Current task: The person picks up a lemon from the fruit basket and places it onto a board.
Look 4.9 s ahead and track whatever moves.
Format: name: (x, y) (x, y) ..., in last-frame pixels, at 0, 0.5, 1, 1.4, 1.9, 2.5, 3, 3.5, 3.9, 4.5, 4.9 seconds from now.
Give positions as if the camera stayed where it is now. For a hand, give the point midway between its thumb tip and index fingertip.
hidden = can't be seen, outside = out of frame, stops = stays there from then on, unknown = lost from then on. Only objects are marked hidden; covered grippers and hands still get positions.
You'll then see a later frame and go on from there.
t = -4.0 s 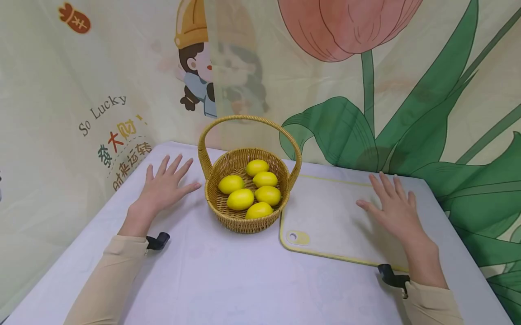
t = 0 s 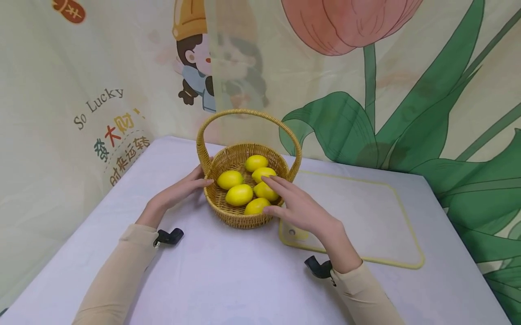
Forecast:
yellow lemon: (265, 191) (265, 191) (265, 191) (261, 192) (259, 193) (258, 191) (263, 187) (268, 185) (284, 180) (307, 172) (320, 166)
right hand: (261, 194) (259, 186) (259, 191) (258, 194) (253, 194) (254, 193) (256, 189) (261, 187) (273, 183) (296, 175) (310, 168)

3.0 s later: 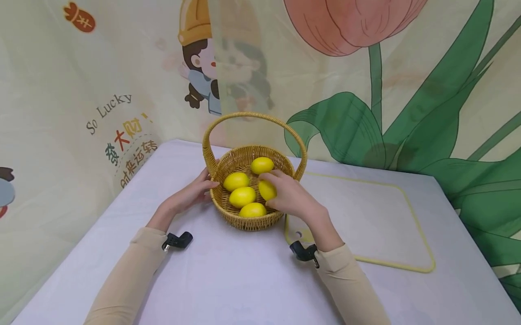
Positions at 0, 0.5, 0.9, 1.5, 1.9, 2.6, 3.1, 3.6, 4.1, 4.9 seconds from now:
yellow lemon: (268, 190) (273, 188) (288, 182) (311, 175) (324, 168) (321, 172) (313, 178) (307, 184) stops
right hand: (262, 191) (267, 189) (278, 185) (301, 177) (315, 170) (313, 172) (306, 176) (300, 184) stops

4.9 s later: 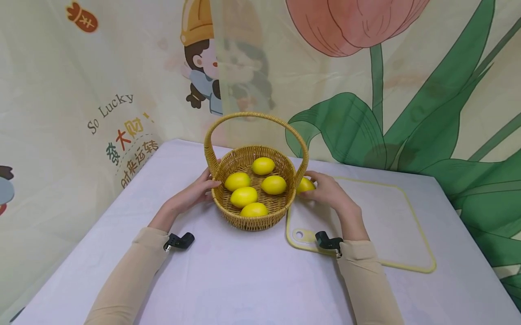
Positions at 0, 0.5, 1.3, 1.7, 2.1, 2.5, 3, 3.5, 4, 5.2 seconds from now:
right hand: (299, 184) (302, 183) (306, 182) (306, 183) (311, 182) (311, 180) (309, 179) (309, 183) (297, 188) (264, 196)

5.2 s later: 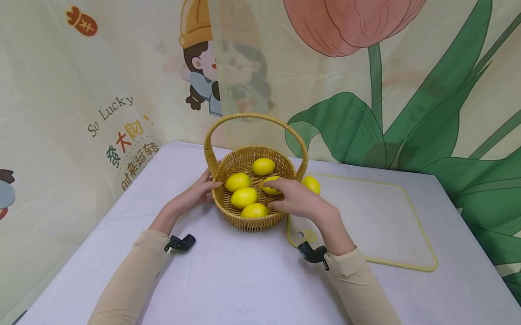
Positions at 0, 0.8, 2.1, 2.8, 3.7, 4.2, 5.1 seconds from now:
yellow lemon: (255, 211) (255, 211) (251, 210) (253, 207) (255, 201) (258, 197) (270, 192)
right hand: (264, 197) (256, 206) (248, 209) (249, 207) (251, 201) (250, 197) (262, 194)

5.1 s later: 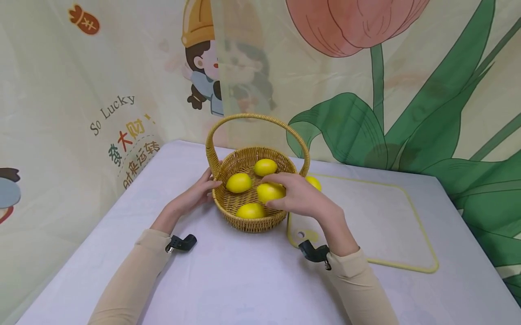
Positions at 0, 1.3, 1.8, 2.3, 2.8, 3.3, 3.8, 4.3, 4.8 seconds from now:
yellow lemon: (271, 192) (310, 178) (323, 172) (332, 170) (336, 174) (334, 180) (333, 186) stops
right hand: (263, 194) (301, 180) (314, 172) (325, 169) (330, 171) (330, 176) (330, 180) stops

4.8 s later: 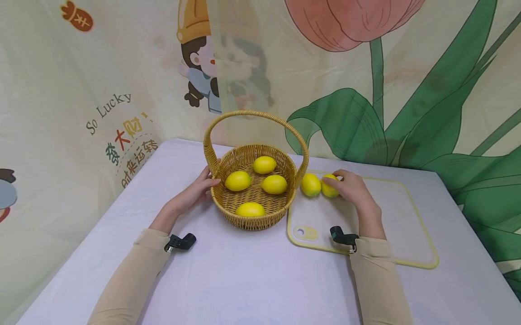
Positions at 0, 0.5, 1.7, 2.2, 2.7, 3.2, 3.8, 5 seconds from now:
right hand: (328, 178) (328, 178) (329, 167) (329, 161) (319, 164) (296, 176) (269, 189) (250, 202)

